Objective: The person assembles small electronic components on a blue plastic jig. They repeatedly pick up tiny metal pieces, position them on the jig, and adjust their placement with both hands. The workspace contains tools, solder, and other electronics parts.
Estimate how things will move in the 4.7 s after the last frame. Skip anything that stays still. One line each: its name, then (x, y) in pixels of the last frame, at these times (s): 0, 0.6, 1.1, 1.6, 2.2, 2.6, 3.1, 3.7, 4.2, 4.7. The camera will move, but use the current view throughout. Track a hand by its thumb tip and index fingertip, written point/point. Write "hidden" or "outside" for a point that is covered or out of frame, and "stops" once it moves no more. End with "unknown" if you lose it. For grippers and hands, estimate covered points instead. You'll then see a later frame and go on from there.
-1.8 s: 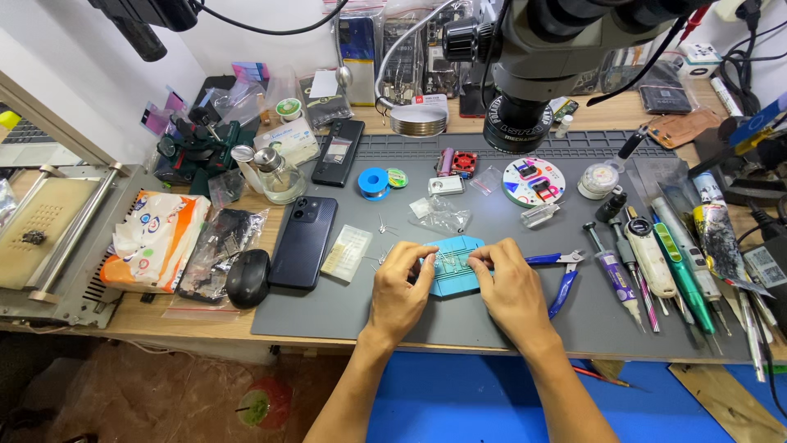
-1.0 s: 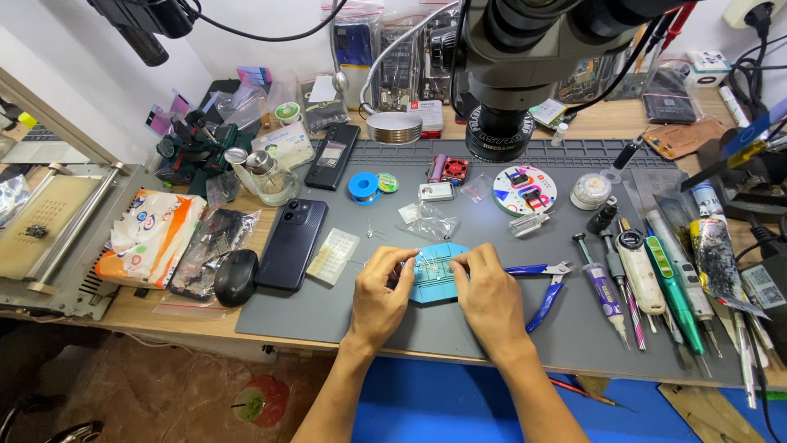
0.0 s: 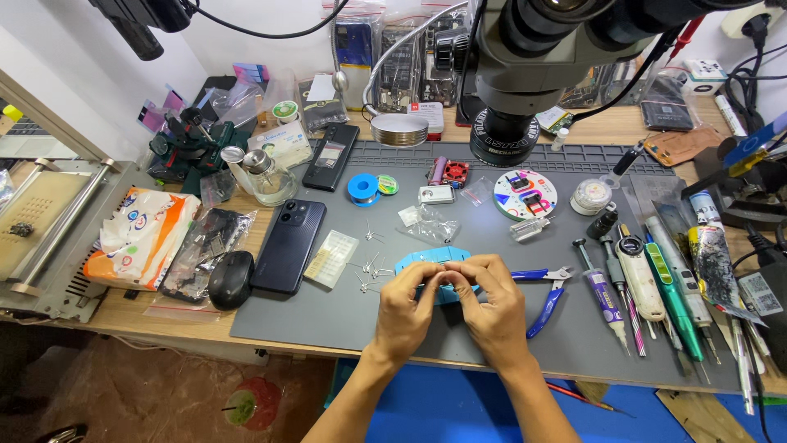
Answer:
left hand: (440, 275)/(446, 275) (442, 277)/(446, 279) (449, 286)/(453, 283) (440, 276)/(442, 269) (433, 274)/(426, 266) (436, 278)/(429, 273) (439, 279)/(431, 276) (423, 269)/(413, 269) (434, 274)/(427, 271) (430, 274)/(430, 261)
right hand: (452, 275)/(448, 266) (462, 269)/(458, 272) (463, 269)/(459, 274) (468, 265)/(454, 257) (432, 286)/(433, 276) (432, 290)/(432, 282) (450, 282)/(446, 287) (441, 283)/(440, 274) (442, 285)/(441, 283) (457, 277)/(449, 276)

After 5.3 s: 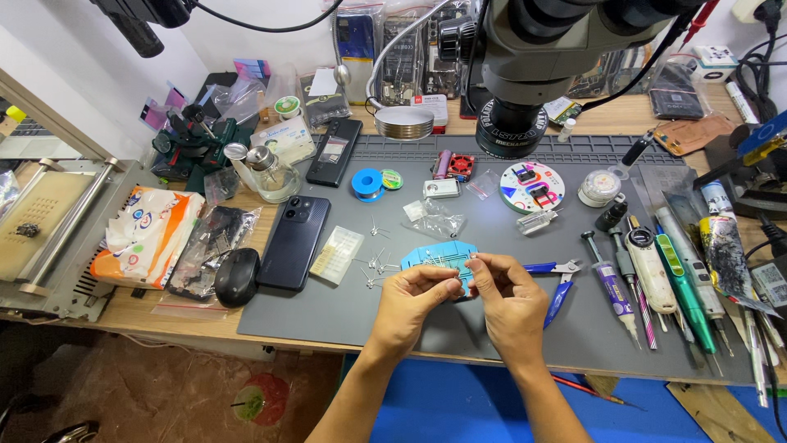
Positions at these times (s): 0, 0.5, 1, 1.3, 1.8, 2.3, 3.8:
small LED with thin metal leads: (461, 273) (458, 271) (461, 274) (459, 271) (445, 271) (447, 272) (454, 280)
left hand: (456, 285)/(455, 274) (446, 272)/(459, 268) (452, 276)/(459, 273) (446, 276)/(451, 271) (441, 274)/(445, 270) (445, 277)/(448, 275) (452, 282)/(455, 277)
right hand: (474, 265)/(472, 260) (487, 255)/(477, 264) (477, 257)/(472, 262) (484, 256)/(479, 260) (452, 279)/(448, 285) (452, 279)/(444, 290) (458, 276)/(457, 280)

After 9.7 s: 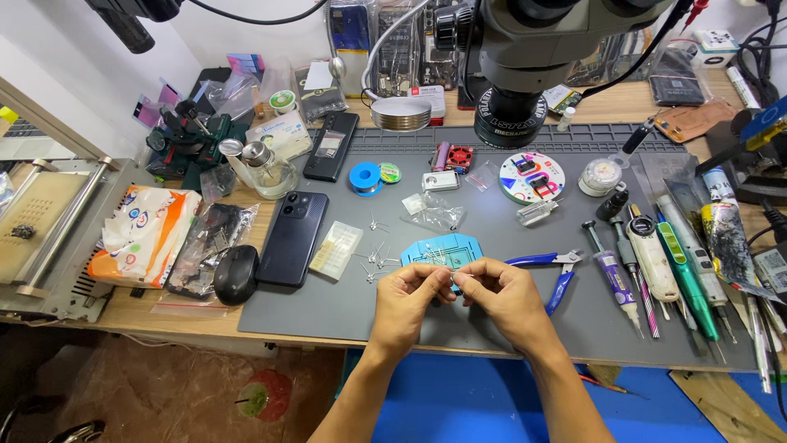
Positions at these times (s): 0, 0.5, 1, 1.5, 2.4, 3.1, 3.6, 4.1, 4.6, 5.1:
small LED with thin metal leads: (449, 272) (448, 268) (449, 270) (463, 283) (438, 267) (444, 265) (443, 270) (447, 272) (449, 270) (458, 274)
left hand: (444, 270)/(449, 271) (432, 264)/(446, 263) (437, 267)/(447, 264) (457, 282)/(460, 274) (433, 267)/(439, 266) (435, 266)/(441, 269) (437, 269)/(441, 273) (440, 270)/(444, 273) (439, 269)/(445, 273) (447, 276)/(451, 279)
right hand: (457, 277)/(455, 278) (462, 272)/(460, 277) (461, 273)/(459, 280) (462, 286)/(466, 288) (448, 284)/(450, 294) (467, 275)/(466, 266) (466, 275)/(458, 267) (465, 279)/(465, 271) (475, 282)/(474, 275) (478, 276)/(478, 274)

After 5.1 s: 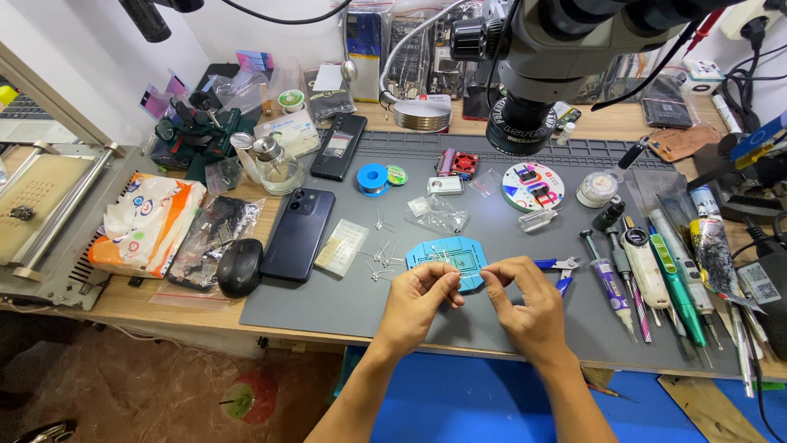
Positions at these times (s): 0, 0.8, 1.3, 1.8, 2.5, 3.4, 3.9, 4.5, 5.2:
right hand: (487, 276)/(487, 274) (475, 284)/(479, 274) (484, 277)/(478, 284) (475, 289)/(475, 279) (483, 275)/(482, 278) (491, 274)/(482, 279) (476, 283)/(473, 286) stops

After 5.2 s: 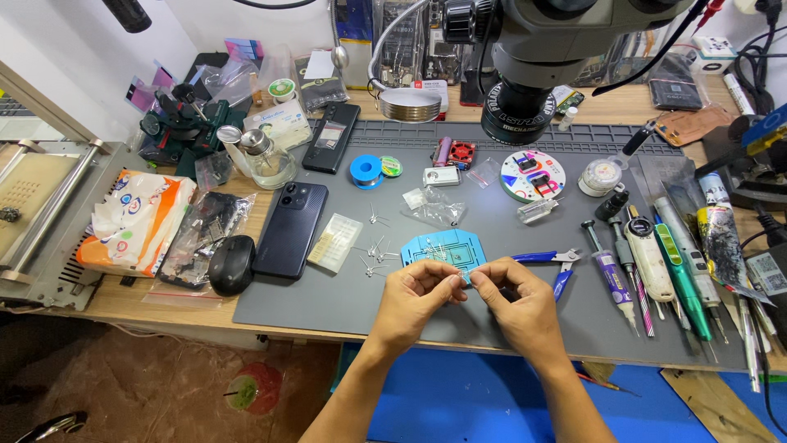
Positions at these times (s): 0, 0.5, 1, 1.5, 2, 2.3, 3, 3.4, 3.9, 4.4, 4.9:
small LED with thin metal leads: (465, 277) (466, 278) (464, 278) (464, 278) (468, 283) (465, 274) (454, 281) (454, 283) (449, 272) (459, 284) (463, 279)
left hand: (459, 280)/(460, 277) (459, 278)/(463, 280) (458, 278)/(461, 281) (459, 277)/(462, 282) (464, 283)/(462, 292) (457, 277)/(458, 287) (452, 277)/(455, 280) (453, 279)/(456, 279) (442, 271)/(447, 272) (452, 281)/(457, 277) (452, 280)/(461, 275)
right hand: (475, 277)/(473, 281) (473, 279)/(471, 287) (469, 281)/(468, 289) (473, 280)/(468, 283) (476, 280)/(477, 285) (479, 267)/(475, 261) (468, 291)/(464, 288) (458, 290)/(457, 281) (454, 276)/(456, 278) (462, 285)/(462, 293) (467, 279)/(462, 285)

